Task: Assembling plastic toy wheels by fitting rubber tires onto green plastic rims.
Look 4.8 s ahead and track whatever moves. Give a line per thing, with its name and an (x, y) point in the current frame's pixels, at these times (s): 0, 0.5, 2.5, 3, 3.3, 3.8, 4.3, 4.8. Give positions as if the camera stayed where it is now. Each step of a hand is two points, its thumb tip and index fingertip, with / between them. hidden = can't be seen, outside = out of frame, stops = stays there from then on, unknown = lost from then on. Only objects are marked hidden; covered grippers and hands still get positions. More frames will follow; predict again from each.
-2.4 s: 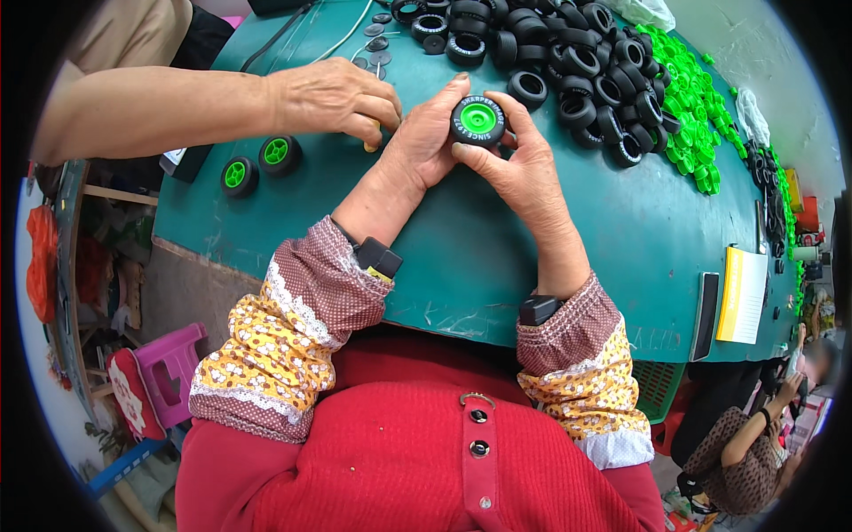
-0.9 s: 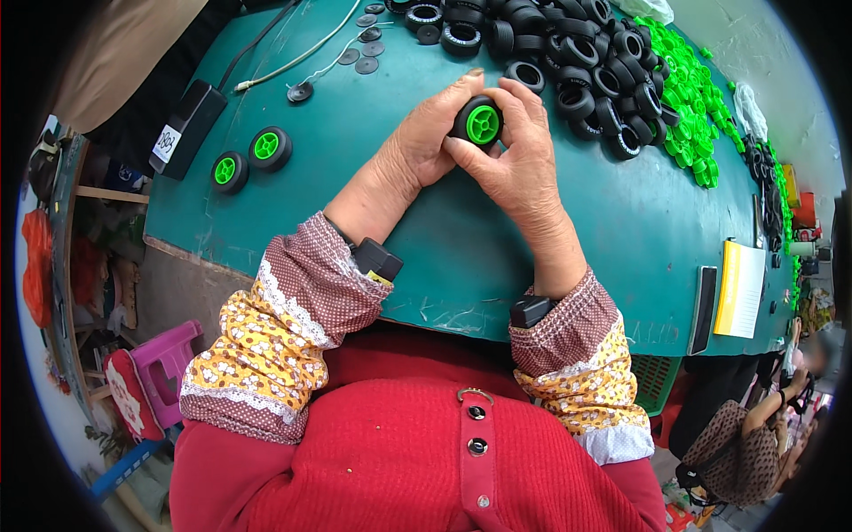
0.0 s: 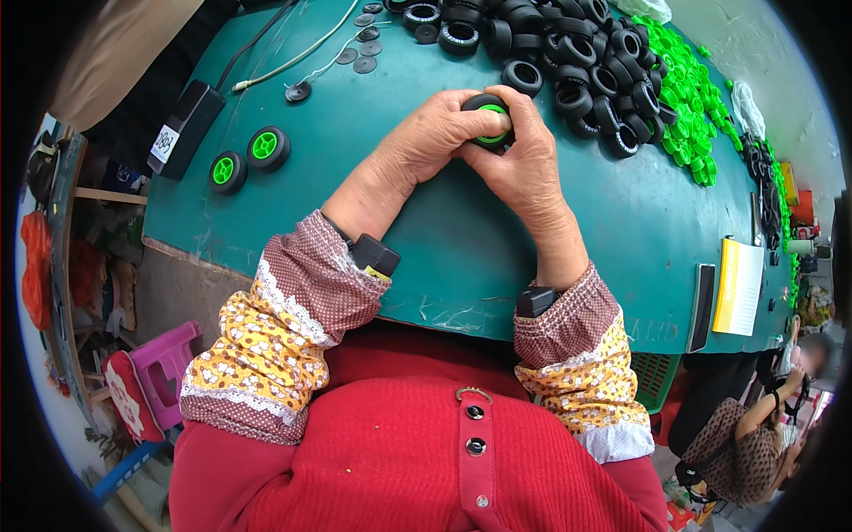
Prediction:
toy wheel with black tire and green rim: (487, 122) (508, 125) (502, 127) (491, 122) (489, 122) (490, 107) (479, 105) (472, 106)
left hand: (504, 120)/(514, 115) (510, 137)/(518, 77) (505, 147)/(512, 99) (497, 133)/(504, 98) (497, 136)/(504, 101) (463, 83)/(482, 88) (490, 114)/(492, 96) (486, 104)/(494, 89)
right hand: (466, 144)/(487, 96) (545, 95)/(500, 86) (534, 101)/(493, 98) (518, 97)/(489, 106) (516, 99)/(486, 104) (471, 125)/(500, 84) (504, 119)/(506, 101) (499, 125)/(494, 135)

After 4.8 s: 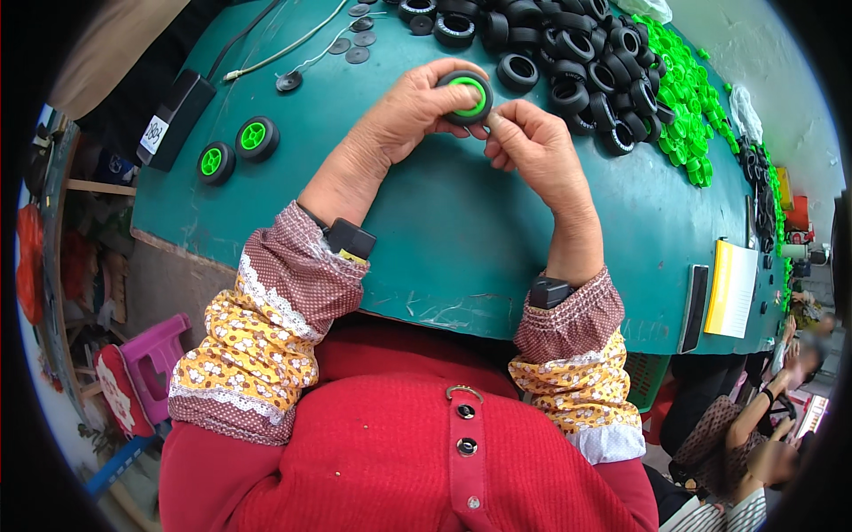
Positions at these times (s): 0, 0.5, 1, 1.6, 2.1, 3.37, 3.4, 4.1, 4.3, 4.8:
toy wheel with black tire and green rim: (465, 98) (471, 115) (469, 109) (469, 109) (463, 112) (453, 108) (454, 109) (458, 103) (456, 106) (465, 107)
left hand: (480, 97)/(488, 82) (486, 103)/(491, 109) (489, 91)/(491, 100) (482, 81)/(493, 99) (486, 115)/(488, 99) (469, 98)/(478, 91) (471, 97)/(479, 91) (473, 95)/(477, 89) (473, 100)/(478, 92) (480, 114)/(486, 96)
right hand: (492, 118)/(486, 128) (481, 116)/(485, 154) (476, 117)/(479, 144) (499, 113)/(489, 141) (488, 120)/(484, 146) (477, 125)/(474, 137) (474, 128)/(472, 141) (471, 122)/(467, 147) (467, 123)/(462, 148) (476, 132)/(467, 144)

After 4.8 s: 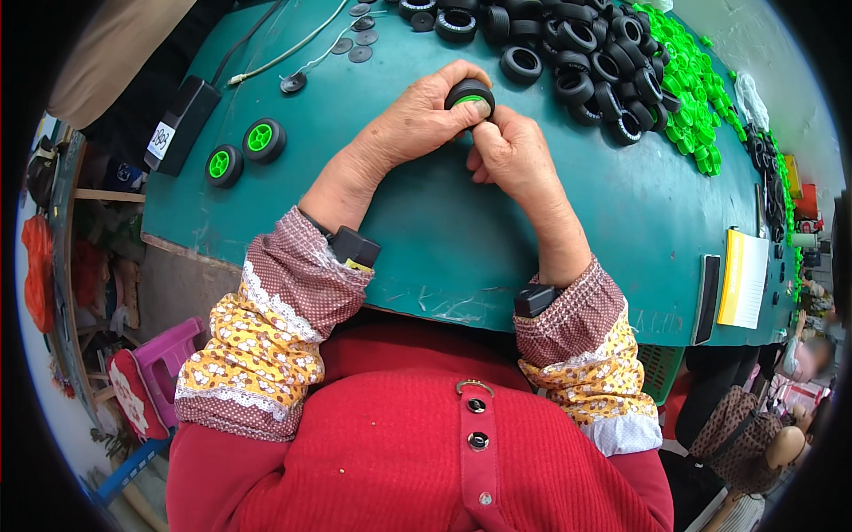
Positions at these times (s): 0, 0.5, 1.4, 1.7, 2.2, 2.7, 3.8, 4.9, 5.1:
toy wheel with black tire and green rim: (470, 101) (468, 102) (483, 110) (487, 108) (468, 104) (442, 73) (442, 96) (449, 94) (440, 100)
yellow-handled screwdriver: hidden hidden hidden hidden hidden (326, 90) (469, 114) (528, 112) (528, 112)
left hand: (485, 107)/(491, 89) (498, 105)/(502, 93) (498, 128)/(508, 99) (487, 126)/(489, 84) (492, 124)/(501, 99) (494, 90)/(490, 69) (463, 77)/(459, 87) (462, 100)/(460, 106) (444, 112)/(444, 116)
right hand: (482, 126)/(474, 138) (506, 97)/(506, 98) (508, 112)/(500, 108) (473, 113)/(477, 106) (498, 97)/(487, 107) (500, 104)/(491, 117) (472, 98)/(475, 91) (750, 295)/(756, 121) (762, 285)/(783, 126)

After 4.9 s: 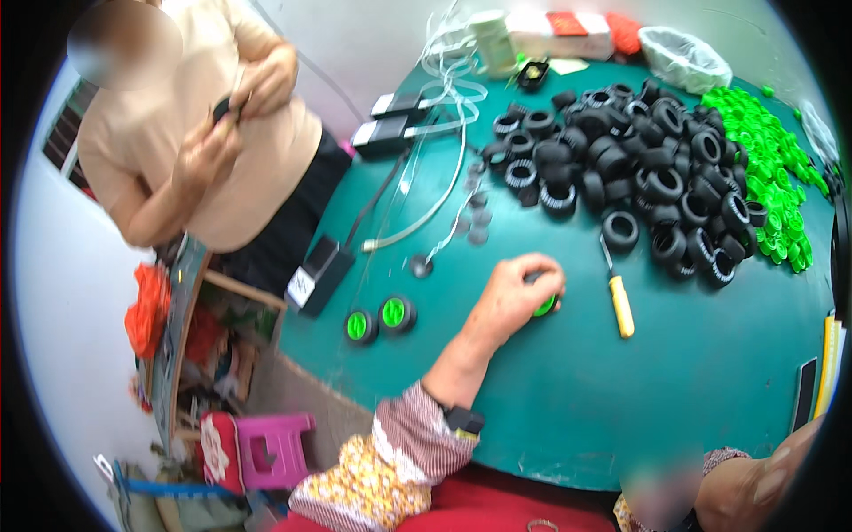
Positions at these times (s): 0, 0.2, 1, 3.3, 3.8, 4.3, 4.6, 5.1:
toy wheel with black tire and green rim: (541, 295) (528, 310) (546, 308) (533, 301) (533, 301) (533, 301) (540, 299) (577, 282)
yellow-handled screwdriver: (618, 293) (618, 293) (618, 293) (618, 293) (618, 293) (618, 293) (611, 287) (614, 311)
left hand: (562, 277)/(562, 281) (546, 293)/(548, 294) (568, 292)/(566, 295) unknown

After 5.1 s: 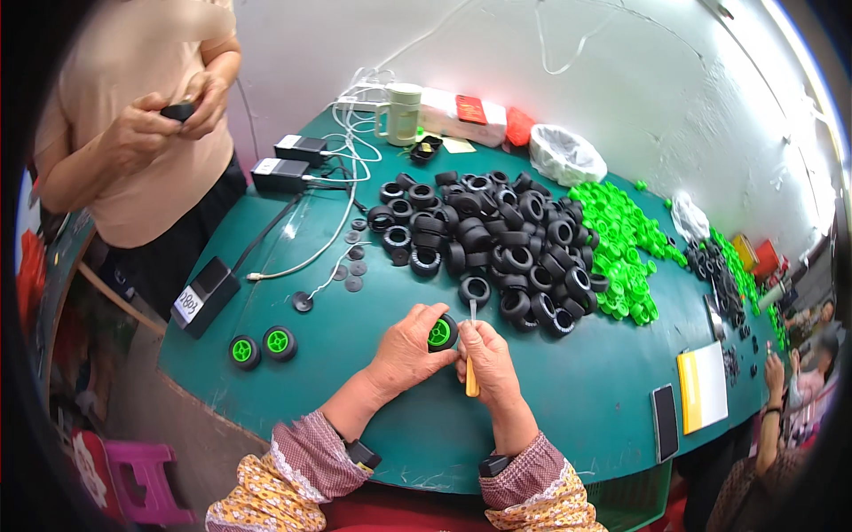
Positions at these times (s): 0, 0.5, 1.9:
yellow-handled screwdriver: (471, 355) (477, 373) (443, 348)
left hand: (452, 352)/(443, 307) (438, 318)/(460, 330) (434, 334)/(439, 310)
right hand: (465, 326)/(456, 330) (460, 341)/(448, 335) (450, 348)/(449, 319)

